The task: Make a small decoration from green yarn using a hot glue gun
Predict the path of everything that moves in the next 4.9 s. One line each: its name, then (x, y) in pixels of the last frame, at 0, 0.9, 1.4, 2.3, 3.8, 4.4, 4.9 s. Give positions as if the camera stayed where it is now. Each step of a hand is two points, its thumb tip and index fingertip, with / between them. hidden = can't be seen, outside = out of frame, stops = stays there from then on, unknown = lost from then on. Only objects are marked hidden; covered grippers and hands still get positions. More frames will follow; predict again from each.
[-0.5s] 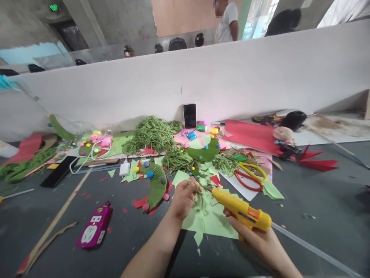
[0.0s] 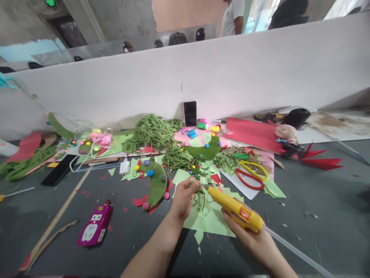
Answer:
yellow hot glue gun: (238, 210) (239, 211) (239, 212) (250, 205) (252, 200) hidden hidden
small green yarn piece: (198, 186) (198, 186) (198, 187) (193, 183) (198, 159) stops
left hand: (199, 182)/(200, 185) (201, 185)/(202, 187) (201, 184)/(202, 187) (195, 180)/(196, 185) (200, 153)/(200, 157) (197, 156)/(198, 158) (198, 156)/(199, 156)
right hand: (226, 218)/(223, 214) (227, 219)/(225, 213) (227, 218)/(225, 215) (237, 209)/(235, 204) (227, 190)/(226, 182) (202, 162)/(204, 166) (205, 163)/(206, 165)

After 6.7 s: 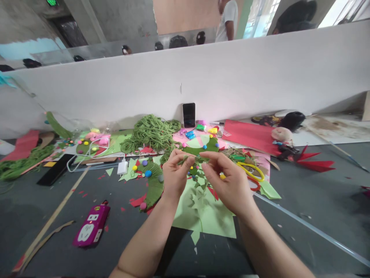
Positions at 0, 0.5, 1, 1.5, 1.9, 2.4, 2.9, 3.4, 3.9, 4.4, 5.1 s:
left hand: (195, 157)/(196, 159) (195, 159)/(197, 159) (185, 152)/(184, 154) (187, 153)/(187, 156) (191, 158)/(192, 162) (197, 167)/(196, 172) (200, 169)/(198, 174) (198, 166)/(197, 171) (187, 158)/(188, 162) (193, 158)/(193, 162) (192, 159)/(193, 163)
right hand: (205, 166)/(199, 157) (214, 161)/(204, 153) (197, 160)/(194, 153) (196, 161)/(197, 166) (197, 163)/(198, 166) (202, 165)/(198, 163) (202, 165)/(200, 165) (205, 165)/(204, 164) (203, 163)/(197, 155) (193, 164)/(196, 160) (195, 167)/(196, 161)

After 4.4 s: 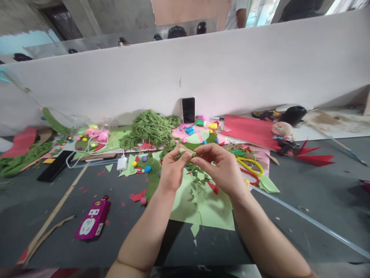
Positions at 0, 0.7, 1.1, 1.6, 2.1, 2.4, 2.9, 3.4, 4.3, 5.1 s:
small green yarn piece: (191, 156) (193, 158) (193, 159) (196, 162) (198, 167) (199, 169) (199, 165) (194, 161) (186, 158) (186, 157)
left hand: (193, 152)/(192, 156) (192, 154)/(192, 158) (191, 154)/(192, 159) (199, 164)/(197, 171) (206, 176)/(200, 179) (210, 178)/(208, 181) (210, 175)/(203, 180) (196, 155)/(193, 163) (189, 149)/(187, 155) (185, 147)/(185, 151)
right hand: (192, 158)/(195, 154) (195, 161)/(195, 156) (201, 159)/(201, 162) (203, 163)/(202, 165) (205, 167)/(199, 168) (204, 165)/(198, 163) (204, 160)/(200, 156) (202, 161)/(197, 156) (198, 163)/(189, 162) (202, 162)/(196, 152)

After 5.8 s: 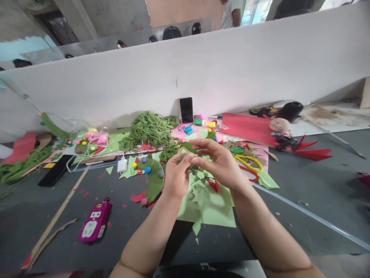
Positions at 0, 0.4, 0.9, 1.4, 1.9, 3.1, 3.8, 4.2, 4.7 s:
small green yarn piece: (188, 154) (189, 164) (181, 156) (188, 157) stops
left hand: (194, 153)/(192, 160) (187, 153)/(188, 158) (177, 146)/(176, 149) (187, 148)/(186, 152) stops
right hand: (190, 159)/(189, 143) (196, 163)/(197, 141) (199, 152)/(204, 153) (208, 143)/(211, 152) (211, 138)/(203, 146) (205, 139)/(206, 153) (199, 145)/(200, 148) (204, 141)/(206, 152) (205, 141)/(208, 159)

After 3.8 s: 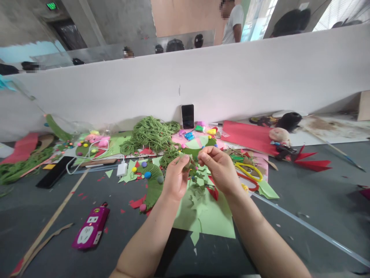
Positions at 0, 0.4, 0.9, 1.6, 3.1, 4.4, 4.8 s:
left hand: (189, 155)/(189, 161) (189, 155)/(190, 160) (189, 155)/(189, 160) (188, 155)/(188, 160) (191, 156)/(190, 156) (196, 166)/(195, 170) (200, 169)/(195, 173)
right hand: (200, 153)/(201, 156) (205, 149)/(207, 159) (206, 149)/(209, 167) (198, 160)/(199, 157) (192, 162)/(193, 154) (198, 163)/(198, 166) (198, 163)/(198, 167)

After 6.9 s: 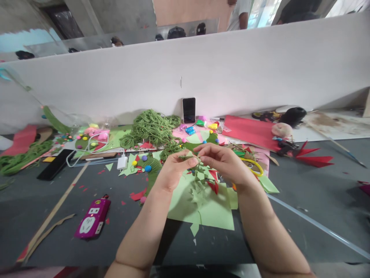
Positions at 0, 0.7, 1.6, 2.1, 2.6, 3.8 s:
small green yarn piece: (195, 158) (193, 160) (187, 157) (189, 156) (188, 157) (193, 158)
left hand: (198, 159)/(196, 164) (202, 159)/(197, 165) (189, 151)/(186, 153) (201, 155)/(199, 158) (190, 150)/(188, 153) (200, 159)/(196, 167)
right hand: (201, 158)/(199, 161) (203, 158)/(202, 162) (199, 163)/(193, 163) (194, 159)/(193, 149) (192, 160)/(193, 162) (202, 157)/(201, 160)

